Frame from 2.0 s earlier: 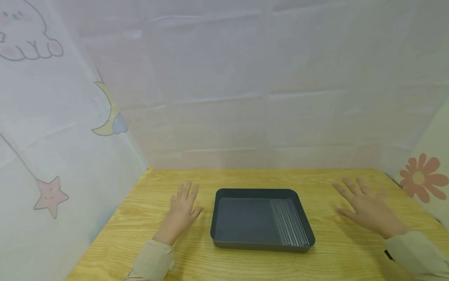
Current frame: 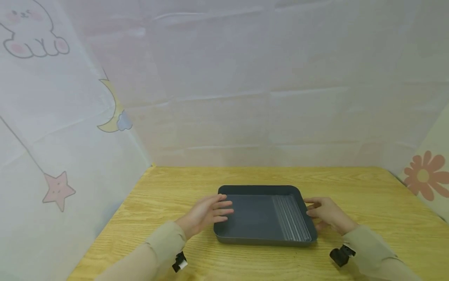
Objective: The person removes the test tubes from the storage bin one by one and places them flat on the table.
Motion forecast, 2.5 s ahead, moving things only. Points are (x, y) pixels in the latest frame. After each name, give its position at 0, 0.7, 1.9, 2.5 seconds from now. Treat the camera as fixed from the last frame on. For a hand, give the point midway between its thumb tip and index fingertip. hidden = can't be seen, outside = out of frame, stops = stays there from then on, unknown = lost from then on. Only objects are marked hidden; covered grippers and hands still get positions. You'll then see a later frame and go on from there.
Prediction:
left hand: (228, 196) (245, 194) (263, 196) (274, 197)

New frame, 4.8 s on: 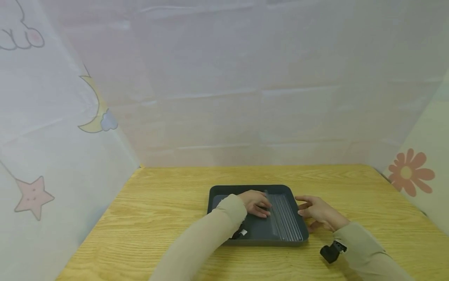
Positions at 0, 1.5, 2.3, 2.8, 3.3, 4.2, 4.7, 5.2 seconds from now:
clear test tube: (271, 213) (254, 209) (238, 210) (230, 210) (217, 208) (200, 209) (195, 209) (192, 211)
left hand: (274, 200) (259, 193) (244, 193) (236, 191) (223, 190) (204, 192) (201, 193) (197, 196)

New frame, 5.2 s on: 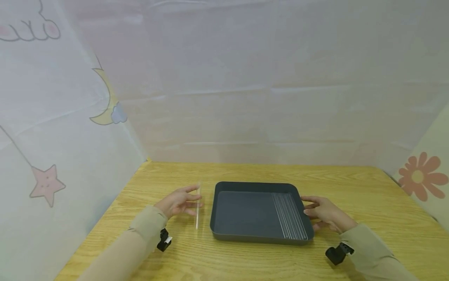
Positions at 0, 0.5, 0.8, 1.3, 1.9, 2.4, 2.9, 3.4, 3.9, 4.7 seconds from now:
left hand: (203, 191) (202, 194) (201, 195) (200, 196) (200, 198) (195, 197) (196, 192) (209, 195) (220, 193) (235, 194)

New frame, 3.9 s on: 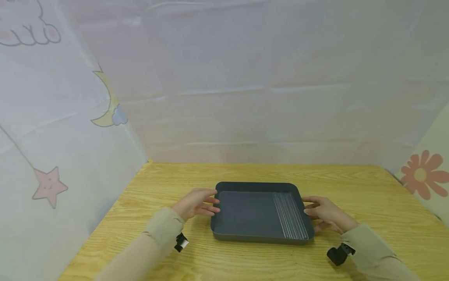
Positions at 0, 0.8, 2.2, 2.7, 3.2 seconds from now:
left hand: (221, 193) (236, 194) (261, 193) (266, 194) (270, 199)

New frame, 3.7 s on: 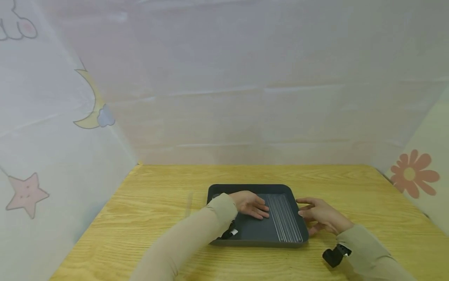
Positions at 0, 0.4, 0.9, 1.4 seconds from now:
left hand: (270, 204) (272, 206) (280, 206) (281, 205)

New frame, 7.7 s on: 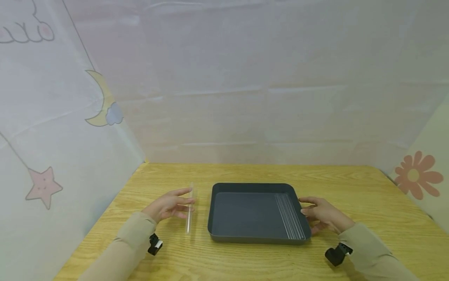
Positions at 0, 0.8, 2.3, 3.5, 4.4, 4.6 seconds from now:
clear test tube: (190, 209) (185, 210) (182, 210) (182, 215) hidden hidden
left hand: (195, 195) (190, 197) (186, 198) (215, 186) (227, 188) (230, 189)

